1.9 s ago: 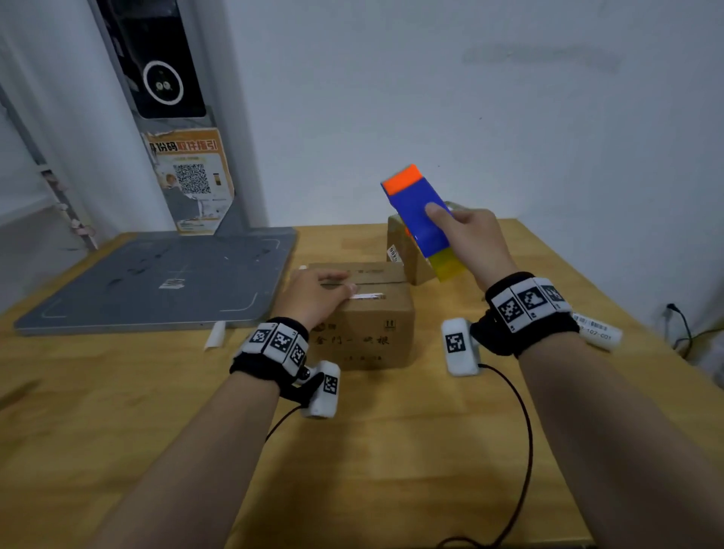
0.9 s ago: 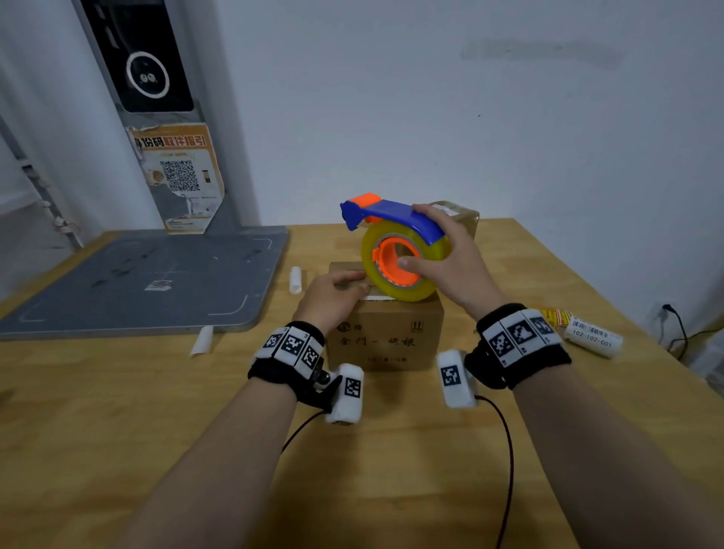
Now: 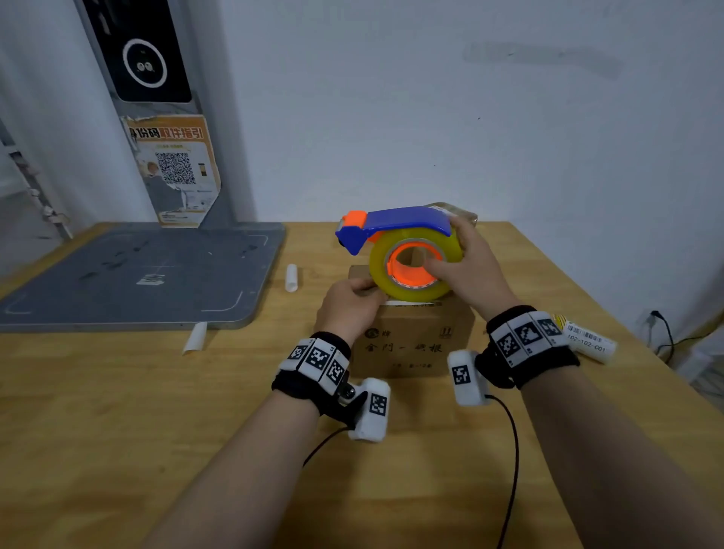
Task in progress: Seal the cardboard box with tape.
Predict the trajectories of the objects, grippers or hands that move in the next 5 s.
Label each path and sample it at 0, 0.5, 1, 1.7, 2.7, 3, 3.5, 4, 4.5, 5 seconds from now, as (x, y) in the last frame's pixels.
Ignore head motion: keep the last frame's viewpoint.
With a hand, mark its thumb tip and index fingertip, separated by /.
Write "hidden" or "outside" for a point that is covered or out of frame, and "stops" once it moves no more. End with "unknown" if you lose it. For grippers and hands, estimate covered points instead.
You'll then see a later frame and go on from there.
blue and orange tape dispenser: (407, 249) (406, 248) (408, 246) (405, 247) (430, 249) (428, 252) (428, 251) (426, 251) (356, 250) (352, 247)
cardboard box with printed characters and white strip: (411, 327) (410, 324) (410, 324) (410, 324) (410, 324) (410, 324) (408, 326) (407, 328) (337, 327) (337, 324)
left hand: (385, 287)/(383, 278) (326, 240)/(338, 250) (336, 247)/(342, 250) (336, 265)/(339, 268) (322, 281)/(327, 287) (326, 288)/(331, 295) (343, 299)/(355, 310) (379, 297)/(372, 299) (320, 296)/(294, 258) (315, 295)/(304, 260)
right hand: (423, 261)/(430, 223) (426, 265)/(424, 235) (426, 263)/(425, 236) (426, 252)/(425, 234) (449, 262)/(452, 249) (453, 261)/(453, 250) (453, 265)/(453, 253) (449, 264)/(451, 253) (375, 257)/(383, 240) (367, 251)/(376, 226)

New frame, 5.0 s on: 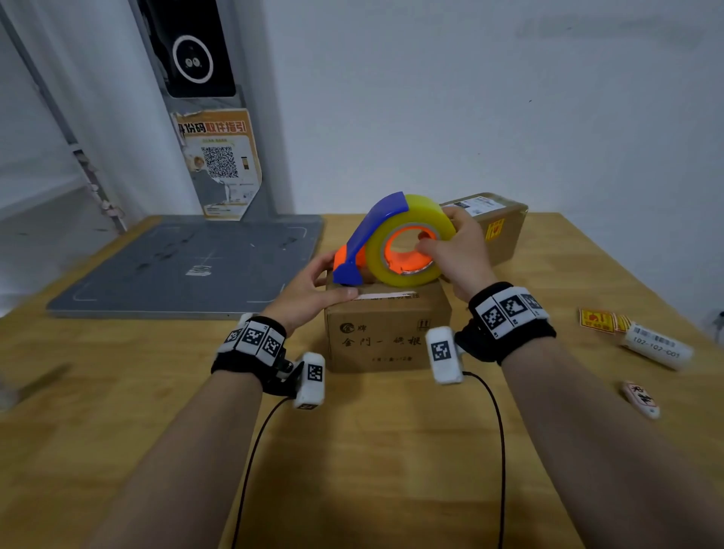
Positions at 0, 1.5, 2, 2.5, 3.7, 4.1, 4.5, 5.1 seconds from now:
blue and orange tape dispenser: (399, 240) (523, 255) (508, 278) (488, 286) (529, 295) (520, 295) (511, 296) (493, 317)
cardboard box with printed characters and white strip: (387, 320) (387, 316) (387, 315) (364, 314) (346, 306) stops
left hand: (362, 289)/(349, 253) (352, 288)/(345, 255) (357, 286)/(353, 258) (428, 310)/(407, 273) (417, 306)/(420, 278) (411, 306)/(440, 282) (412, 309)/(421, 282) (417, 298)/(412, 234)
right hand: (415, 244)/(425, 218) (524, 266)/(546, 231) (508, 290)/(526, 265) (494, 298)/(510, 273) (541, 299)/(521, 253) (524, 275)/(481, 253) (523, 268)/(484, 254) (494, 314)/(515, 305)

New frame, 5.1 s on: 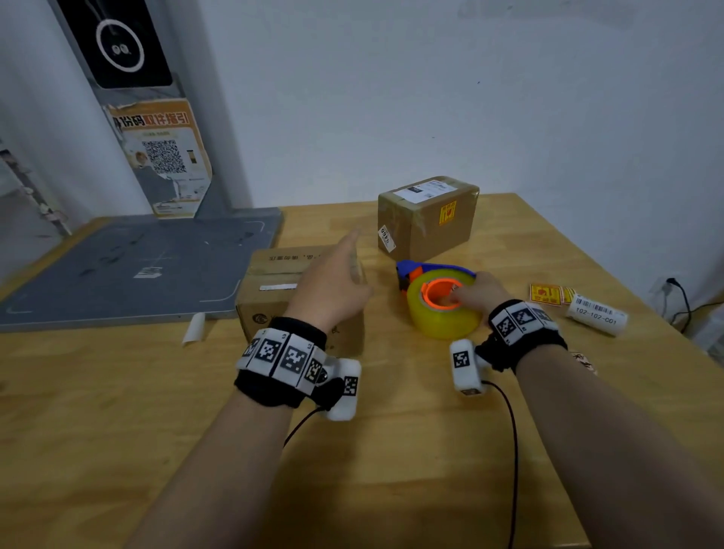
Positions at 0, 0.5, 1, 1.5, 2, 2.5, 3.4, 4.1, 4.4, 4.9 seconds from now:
blue and orange tape dispenser: (439, 299) (414, 292) (414, 292) (414, 292) (414, 292) (414, 292) (414, 292) (414, 292) (437, 306) (431, 239)
cardboard box with printed characters and white strip: (288, 297) (308, 302) (302, 305) (304, 304) (320, 295) (333, 286) (342, 282) (351, 275) (354, 278) (344, 293)
left hand: (362, 285)/(355, 221) (270, 267)/(257, 247) (277, 278)/(272, 271) (277, 276)/(277, 287) (286, 259)/(292, 273) (331, 273)/(296, 258) (343, 260)/(341, 248) (348, 252)/(345, 243) (345, 259)/(336, 250) (355, 201)/(374, 216)
right hand: (447, 296)/(468, 285) (369, 242)/(377, 266) (338, 259)/(330, 274) (342, 273)/(341, 281) (348, 276)/(379, 244) (343, 263)/(379, 265) (347, 239)/(342, 239) (446, 271)/(460, 256) (461, 294)/(477, 296) (460, 228)/(481, 196)

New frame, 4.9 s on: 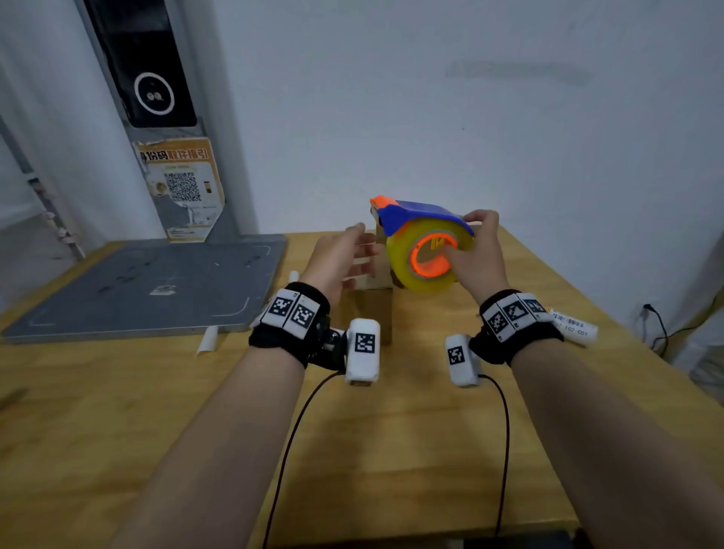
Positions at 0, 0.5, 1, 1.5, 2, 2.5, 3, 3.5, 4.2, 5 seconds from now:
blue and orange tape dispenser: (424, 242) (407, 240) (403, 245) (401, 254) (424, 265) (450, 278) (447, 277) (432, 281) (441, 292) (469, 297)
cardboard box with printed characters and white strip: (370, 297) (370, 297) (370, 297) (370, 297) (370, 297) (370, 297) (370, 297) (346, 286) (355, 283) (370, 283)
left hand: (361, 224)/(376, 236) (348, 224)/(359, 232) (346, 253)/(352, 262) (340, 270)/(353, 278) (320, 271)/(326, 289) (291, 282)/(304, 295) (300, 286)/(313, 296) (298, 283)/(283, 269) (377, 277)/(366, 282) (378, 276)/(363, 281)
right hand: (448, 249)/(465, 222) (431, 246)/(442, 213) (437, 251)/(436, 213) (441, 260)/(438, 223) (469, 271)/(468, 235) (488, 289)/(493, 261) (484, 286)/(490, 260) (465, 287)/(470, 263) (461, 297)/(467, 236) (486, 306)/(469, 264)

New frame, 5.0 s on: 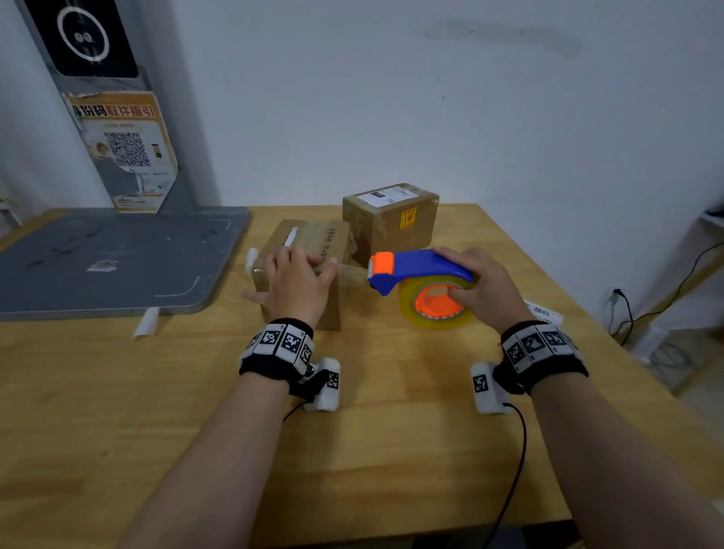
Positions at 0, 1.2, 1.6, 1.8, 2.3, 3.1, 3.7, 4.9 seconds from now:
blue and orange tape dispenser: (428, 284) (400, 297) (391, 274) stops
left hand: (335, 258)/(319, 263) (273, 243)/(249, 245) (314, 253)/(298, 256) (312, 252)/(296, 258) (291, 257)/(292, 258) (267, 264)/(281, 256) (309, 262)/(311, 254) (318, 272)/(299, 264)
right hand: (450, 293)/(433, 247) (396, 255)/(419, 245) (318, 255)/(348, 241) (316, 257)/(353, 240) (335, 251)/(350, 253) (368, 259)/(357, 269) (309, 253)/(308, 250) (328, 281)/(335, 271)

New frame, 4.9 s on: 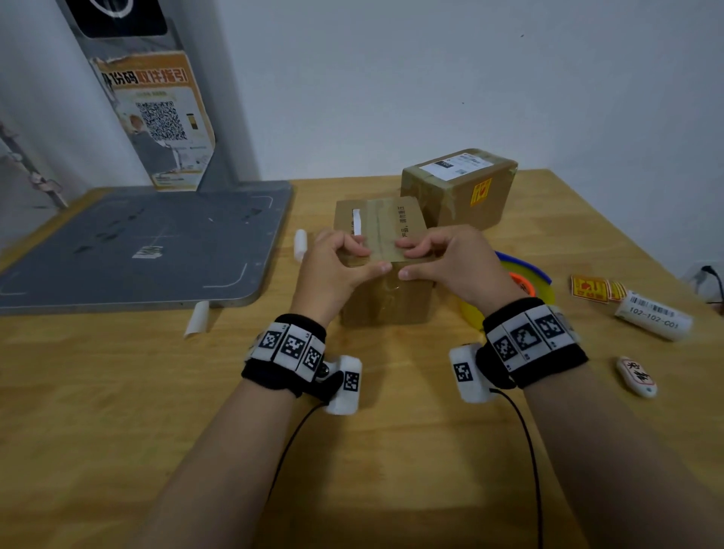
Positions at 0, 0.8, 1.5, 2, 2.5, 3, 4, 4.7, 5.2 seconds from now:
blue and orange tape dispenser: (523, 285) (523, 285) (523, 285) (523, 285) (523, 285) (494, 294) (459, 240) (473, 248) (465, 249)
cardboard box with printed characters and white strip: (384, 259) (368, 268) (356, 276) (385, 285) (371, 269) (382, 262) (360, 324) stops
left hand: (387, 265)/(364, 255) (328, 243)/(343, 238) (350, 294)/(378, 247) (394, 256)/(393, 243) (341, 273)/(381, 248) (393, 260)/(393, 236) (373, 227)/(368, 219) (411, 222)/(418, 238) (409, 225)/(412, 236)
right hand: (399, 276)/(408, 264) (412, 269)/(405, 256) (386, 236)/(380, 231) (392, 241)/(397, 227) (423, 240)/(416, 245) (510, 293)/(525, 290) (491, 231)/(502, 184) (500, 235)/(506, 186) (497, 238)/(497, 192)

